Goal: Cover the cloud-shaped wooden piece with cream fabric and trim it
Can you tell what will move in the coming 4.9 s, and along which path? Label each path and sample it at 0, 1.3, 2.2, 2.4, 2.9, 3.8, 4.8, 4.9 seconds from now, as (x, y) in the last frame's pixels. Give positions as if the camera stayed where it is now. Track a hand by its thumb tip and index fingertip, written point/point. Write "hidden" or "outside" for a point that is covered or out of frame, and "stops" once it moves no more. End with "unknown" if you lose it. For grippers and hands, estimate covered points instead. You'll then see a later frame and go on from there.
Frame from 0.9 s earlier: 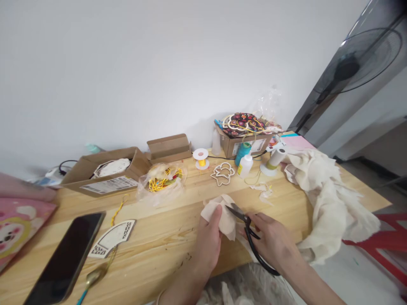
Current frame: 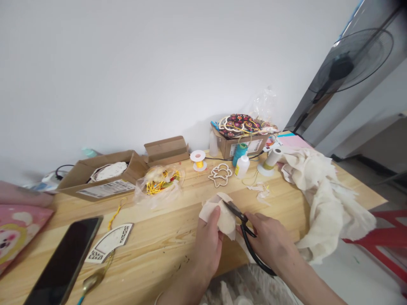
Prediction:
black scissors: (247, 230) (263, 223) (241, 203) (255, 207) (252, 231) (262, 232) (258, 235) (258, 235)
fabric-covered cloud-shaped wooden piece: (221, 214) (211, 222) (209, 220) (205, 218) (210, 218) (210, 221) stops
left hand: (220, 207)/(219, 198) (211, 210)/(213, 203) (211, 212)/(214, 204) (209, 209)/(209, 203) (216, 213)/(211, 203) (216, 218)/(214, 203) stops
right hand: (242, 224)/(244, 224) (249, 231)/(250, 228) (230, 200)/(230, 196) (245, 204)/(240, 204) (240, 224)/(242, 240) (244, 235)/(249, 243) (245, 239)/(243, 242) (243, 241)/(244, 241)

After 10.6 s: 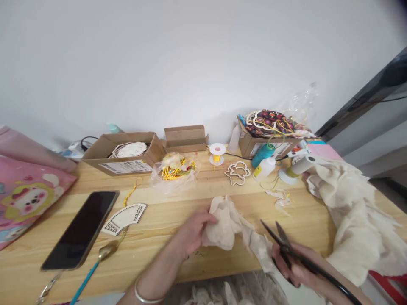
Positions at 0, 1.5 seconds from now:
fabric-covered cloud-shaped wooden piece: (222, 225) (210, 181)
large cream fabric sheet: (355, 222) (365, 226)
left hand: (221, 218)/(226, 211) (205, 175)/(208, 172)

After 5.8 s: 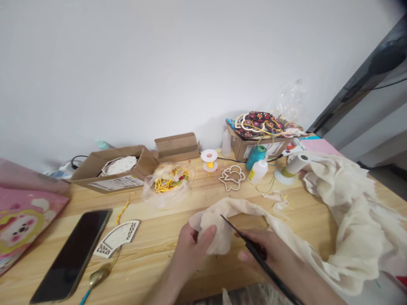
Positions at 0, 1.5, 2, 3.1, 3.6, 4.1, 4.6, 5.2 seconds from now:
black scissors: (256, 254) (247, 242) (252, 239) (255, 257) (239, 260) (235, 252) (242, 248) (237, 243)
fabric-covered cloud-shaped wooden piece: (216, 230) (219, 226) (221, 225) (206, 233) (202, 240) (200, 249) (196, 243) (191, 233)
large cream fabric sheet: (353, 220) (351, 226) (354, 225) (351, 223) (351, 231) (346, 231) (343, 228) (342, 225)
left hand: (218, 226)/(218, 217) (217, 223)/(215, 207) (218, 223)/(215, 206) (207, 221)/(210, 211) (206, 229)/(206, 217) (206, 238)/(209, 227) (201, 238)/(204, 219) (200, 226)/(200, 218)
right hand: (238, 253)/(243, 254) (238, 238)/(242, 227) (245, 248)/(246, 233) (251, 251)/(239, 266) (231, 246)/(224, 264) (222, 252)/(216, 252) (234, 254)/(226, 252) (228, 247)/(219, 245)

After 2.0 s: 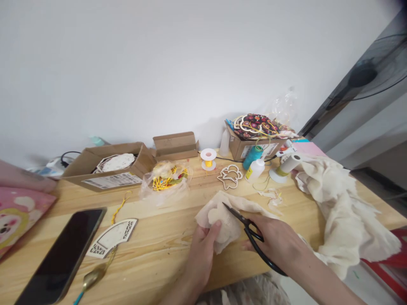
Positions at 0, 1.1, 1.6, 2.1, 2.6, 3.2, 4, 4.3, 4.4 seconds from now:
black scissors: (251, 233) (256, 248) (241, 252) (237, 244) (243, 241) (239, 236) (239, 236) (230, 237) (227, 236)
fabric-covered cloud-shaped wooden piece: (221, 221) (208, 229) (204, 235) (202, 243) (197, 238) (193, 228) stops
large cream fabric sheet: (342, 215) (339, 213) (340, 219) (336, 219) (333, 216) (333, 213) (337, 215) (332, 212) (329, 210)
left hand: (218, 218)/(214, 203) (209, 217)/(210, 208) (209, 224)/(207, 212) (208, 232)/(210, 222) (203, 233)/(204, 215) (203, 221)/(202, 213) (201, 225)/(201, 216) stops
right hand: (244, 242)/(245, 228) (253, 241)/(240, 258) (234, 238)/(225, 257) (226, 244)/(218, 246) (237, 246)/(227, 246) (231, 238)/(220, 240) (226, 242)/(230, 245) (224, 240)/(221, 247) (221, 238)/(217, 244)

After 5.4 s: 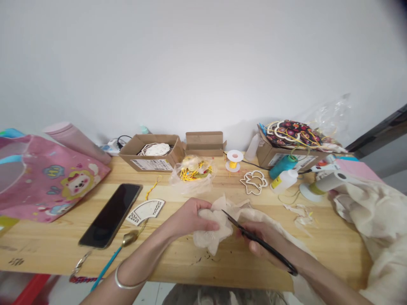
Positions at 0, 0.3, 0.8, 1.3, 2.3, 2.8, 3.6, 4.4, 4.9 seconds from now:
black scissors: (256, 240) (256, 240) (255, 238) (251, 232) (284, 229) outside (303, 203) (245, 194) (247, 193)
fabric-covered cloud-shaped wooden piece: (212, 230) (213, 234) (212, 237) (213, 234) (184, 226) (204, 249) (216, 220) (224, 193) (225, 195)
large cream fabric sheet: (380, 241) (381, 242) (379, 241) (380, 241) (393, 254) (353, 253) (351, 237) stops
left hand: (221, 228)/(221, 219) (222, 234)/(225, 226) (220, 239)/(226, 227) (220, 237)/(227, 227) (192, 221)/(191, 209) (210, 237)/(209, 227) (220, 217)/(220, 202) (223, 197)/(224, 186) (224, 194)/(225, 190)
right hand: (252, 244)/(241, 244) (245, 244)/(238, 243) (240, 247)/(251, 244) (237, 249)/(245, 234) (290, 230)/(281, 222) (368, 207)/(382, 202) unknown

